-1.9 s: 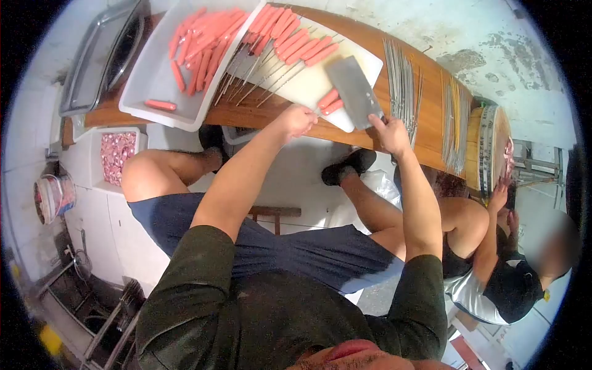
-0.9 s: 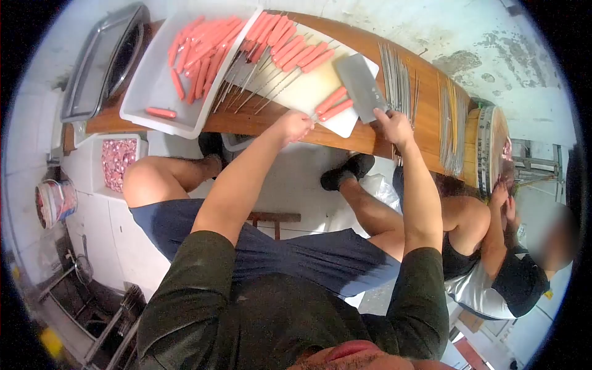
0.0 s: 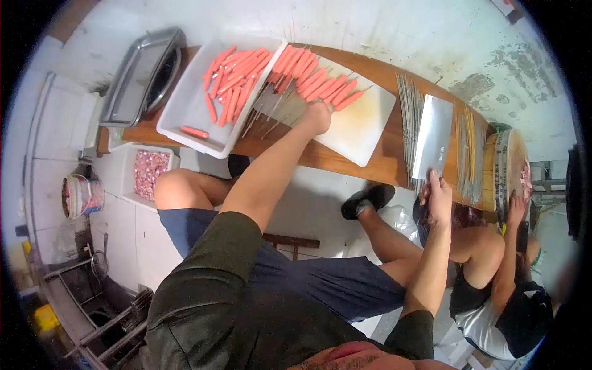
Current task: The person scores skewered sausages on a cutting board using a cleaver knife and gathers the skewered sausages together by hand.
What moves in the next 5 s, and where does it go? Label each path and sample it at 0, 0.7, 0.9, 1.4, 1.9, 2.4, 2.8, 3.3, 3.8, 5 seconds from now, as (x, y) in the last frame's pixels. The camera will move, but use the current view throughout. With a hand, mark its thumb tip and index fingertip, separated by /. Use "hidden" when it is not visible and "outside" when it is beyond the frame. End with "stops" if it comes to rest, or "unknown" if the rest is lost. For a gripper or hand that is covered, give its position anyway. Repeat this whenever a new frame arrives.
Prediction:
steel cleaver knife: (433, 137) (444, 139) (443, 139) (441, 136) (439, 136) (439, 136) (444, 138) (445, 138) (443, 137) (436, 136)
small bunch of skewered sausages: hidden (307, 67) (308, 67) (323, 71) (342, 91) (342, 90) (344, 88) (353, 88) (367, 116) (366, 117)
left hand: (333, 111)/(328, 112) (285, 99)/(282, 97) (287, 97)/(284, 97) (299, 99)/(298, 102) (314, 110)/(313, 108) (316, 114)/(312, 118) (316, 111)/(310, 113) (319, 111)/(316, 113) (334, 137)/(330, 138) (288, 99)/(286, 99)
right hand: (433, 170)/(428, 183) (443, 171)/(438, 186) (443, 171)/(438, 185) (441, 169)/(437, 183) (439, 168)/(436, 183) (441, 170)/(437, 184) (444, 171)/(441, 186) (444, 172)/(440, 186) stops

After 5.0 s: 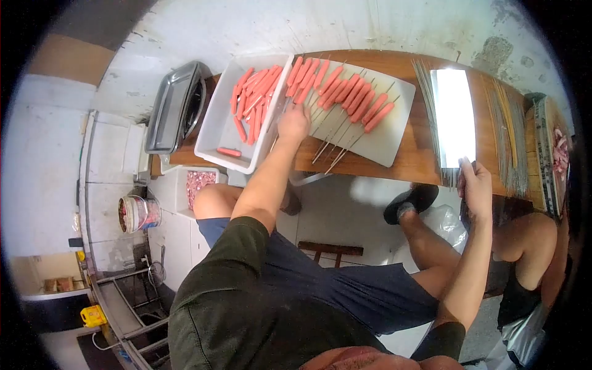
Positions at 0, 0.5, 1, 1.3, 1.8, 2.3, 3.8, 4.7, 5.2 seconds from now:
left hand: (303, 110)/(302, 110) (303, 111)/(300, 112) (292, 111)/(290, 113) (295, 111)/(293, 113) (293, 109)/(292, 112) (295, 109)/(292, 110) (364, 143)/(361, 147) (296, 115)/(295, 114) (313, 114)/(307, 110)

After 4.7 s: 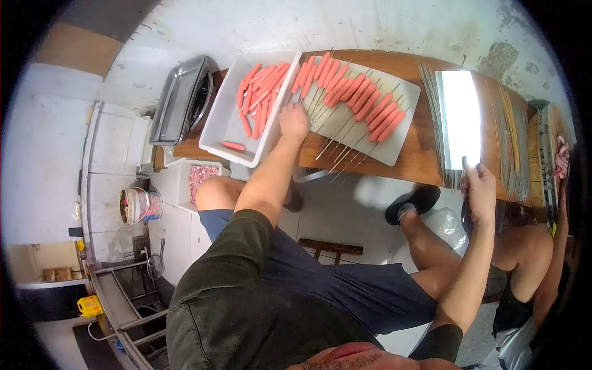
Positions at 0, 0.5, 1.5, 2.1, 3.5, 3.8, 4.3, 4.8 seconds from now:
steel cleaver knife: (459, 119) (458, 118) (458, 120) (454, 118) (446, 117) (448, 117) (452, 116) (450, 113)
pair of skewered sausages: (388, 125) (388, 125) (388, 125) (388, 125) (386, 126) (387, 128) (375, 112) (368, 109)
single skewered sausage: hidden hidden hidden (376, 112) (376, 112) (377, 118) (366, 102) (362, 108)
left hand: (301, 111)/(300, 110) (318, 111)/(312, 107) (336, 119)/(331, 119) (297, 103)/(294, 100) (357, 146)/(349, 146) (360, 151)/(349, 150) (354, 139)/(347, 139) (335, 130)/(338, 135)
right hand: (466, 158)/(467, 176) (466, 157)/(467, 176) (464, 161)/(466, 179) (460, 159)/(462, 177) (454, 157)/(457, 175) (455, 158)/(458, 176) (458, 158)/(462, 177) (457, 154)/(459, 174)

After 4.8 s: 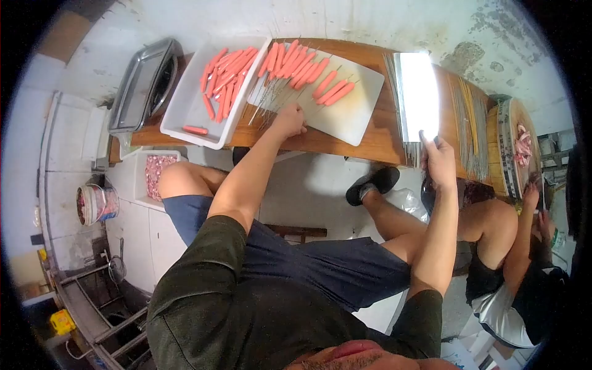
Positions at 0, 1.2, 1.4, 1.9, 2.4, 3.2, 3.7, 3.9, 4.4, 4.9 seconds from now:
steel cleaver knife: (417, 96) (417, 99) (412, 105) (361, 123) (360, 126) (352, 123) (361, 139) (356, 118) (363, 114) (363, 113)
pair of skewered sausages: (336, 92) (348, 120) (348, 122) (340, 126) (339, 133) (335, 130) (332, 130) (338, 128) stops
left hand: (301, 112)/(304, 117) (324, 145)/(325, 146) (323, 142)/(323, 144) (329, 137)/(332, 141) (322, 143)/(323, 147) (325, 138)/(325, 145) stops
right hand: (423, 131)/(425, 149) (423, 134)/(425, 151) (416, 138)/(419, 154) (378, 144)/(386, 157) (374, 148)/(382, 164) (367, 143)/(374, 153) (377, 163)/(387, 169) (371, 141)/(380, 152) (377, 135)/(385, 145) (376, 132)/(385, 142)

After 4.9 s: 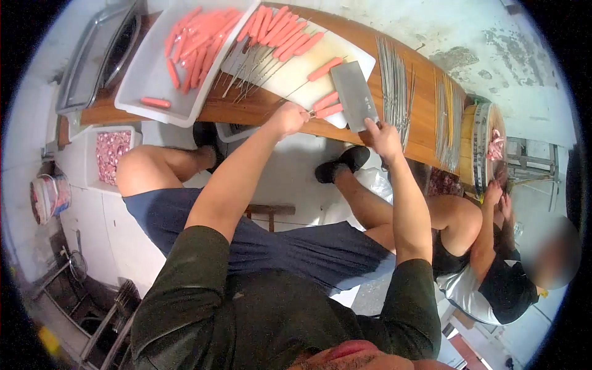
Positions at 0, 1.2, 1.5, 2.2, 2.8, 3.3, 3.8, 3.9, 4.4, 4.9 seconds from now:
steel cleaver knife: (354, 96) (369, 116) (381, 110) (353, 102) (339, 101) (346, 99) (350, 105) (355, 113) (362, 106) (367, 108)
right hand: (368, 119)/(372, 129) (382, 141)/(386, 154) (389, 137)/(392, 151) (367, 127)/(371, 140) (355, 126)/(362, 135) (361, 125)/(368, 130) (367, 127)/(374, 134) (373, 133)/(378, 141) (378, 131)/(381, 140) (383, 130)/(385, 143)

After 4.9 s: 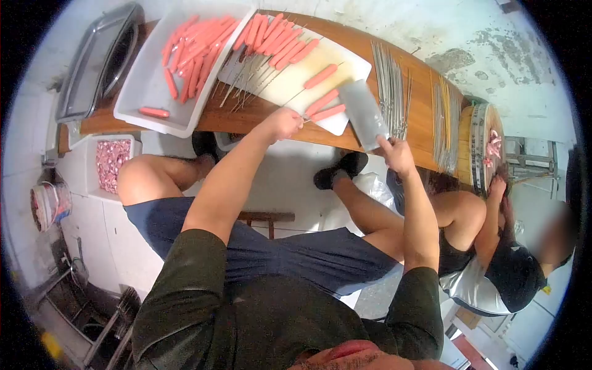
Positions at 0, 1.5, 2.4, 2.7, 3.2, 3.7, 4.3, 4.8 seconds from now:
steel cleaver knife: (364, 115) (399, 108) (334, 104) (340, 114) (350, 102) (353, 98) (362, 110) (369, 103)
pair of skewered sausages: (325, 107) (290, 60) stops
single skewered sausage: (320, 76) (320, 76) (316, 111) (317, 110) (322, 107) (324, 106) (328, 106) (331, 103)
left hand: (302, 121)/(300, 128) (289, 92)/(284, 86) (301, 122)/(300, 128) stops
right hand: (380, 136)/(382, 149) (402, 137)/(400, 152) (352, 129)/(357, 139) (358, 139)/(363, 143) (364, 129)/(367, 137) (366, 123)/(372, 133) (373, 134)/(379, 146) (378, 130)/(378, 141)

